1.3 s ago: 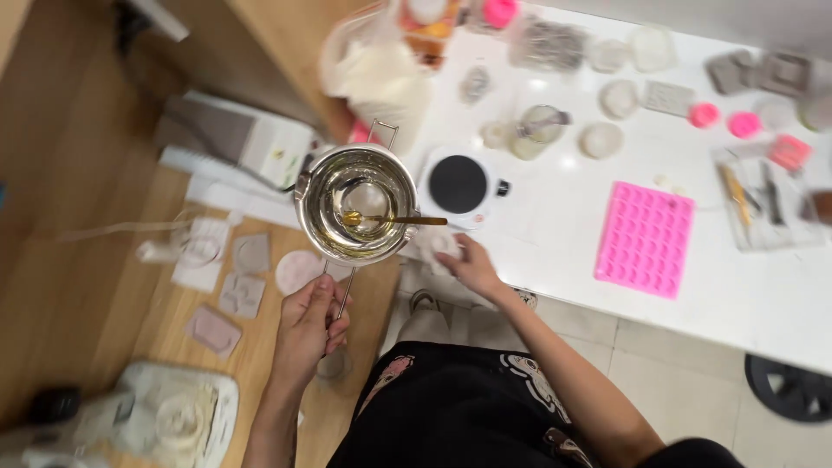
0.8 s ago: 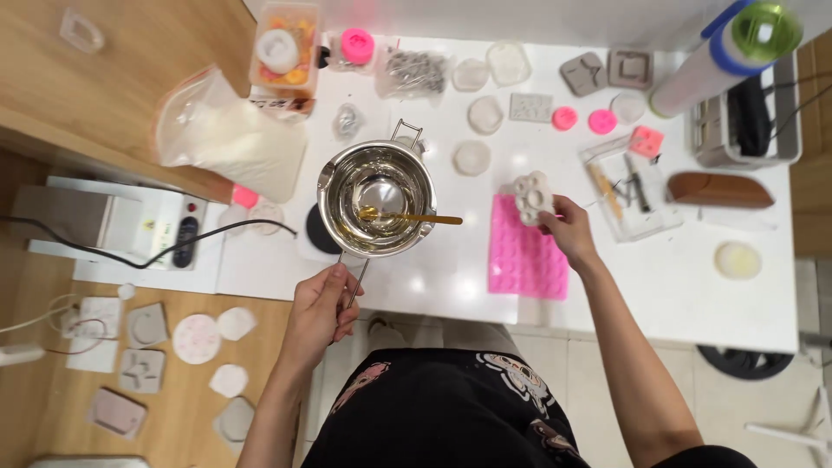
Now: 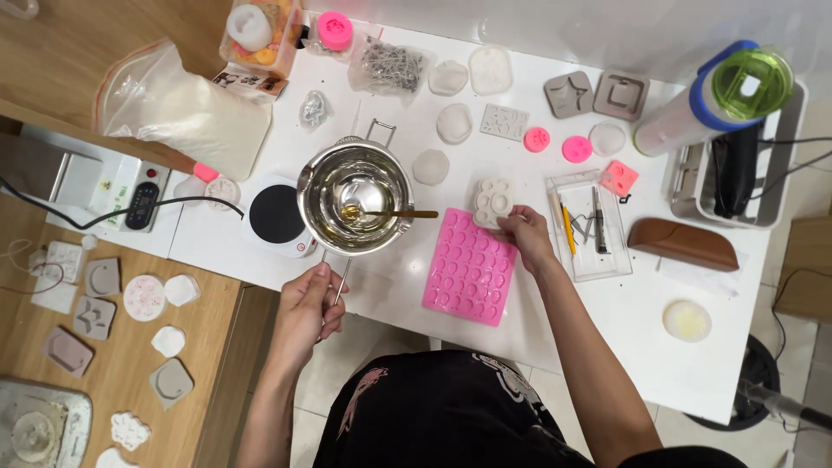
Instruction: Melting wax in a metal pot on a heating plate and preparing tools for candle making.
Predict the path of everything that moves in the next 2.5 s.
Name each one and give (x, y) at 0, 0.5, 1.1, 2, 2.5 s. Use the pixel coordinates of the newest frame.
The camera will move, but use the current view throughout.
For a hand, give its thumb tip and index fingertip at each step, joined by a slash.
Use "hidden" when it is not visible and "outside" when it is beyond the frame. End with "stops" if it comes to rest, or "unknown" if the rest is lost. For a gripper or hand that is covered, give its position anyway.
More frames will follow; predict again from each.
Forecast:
steel melting pot with gold spoon: (355, 198) (345, 197) (317, 223) (338, 209) (351, 206)
white silicone mold with round flower cavities: (491, 203) (475, 236) (463, 192) (460, 184) (460, 184)
left hand: (320, 265)/(343, 290) (303, 262)/(322, 289) (278, 289)/(300, 314) (298, 272)/(318, 299) (308, 262)/(319, 292)
right hand: (500, 219)/(505, 213) (485, 253)/(489, 244) (470, 207)/(476, 200) (482, 198)/(484, 199) (439, 264)/(473, 242)

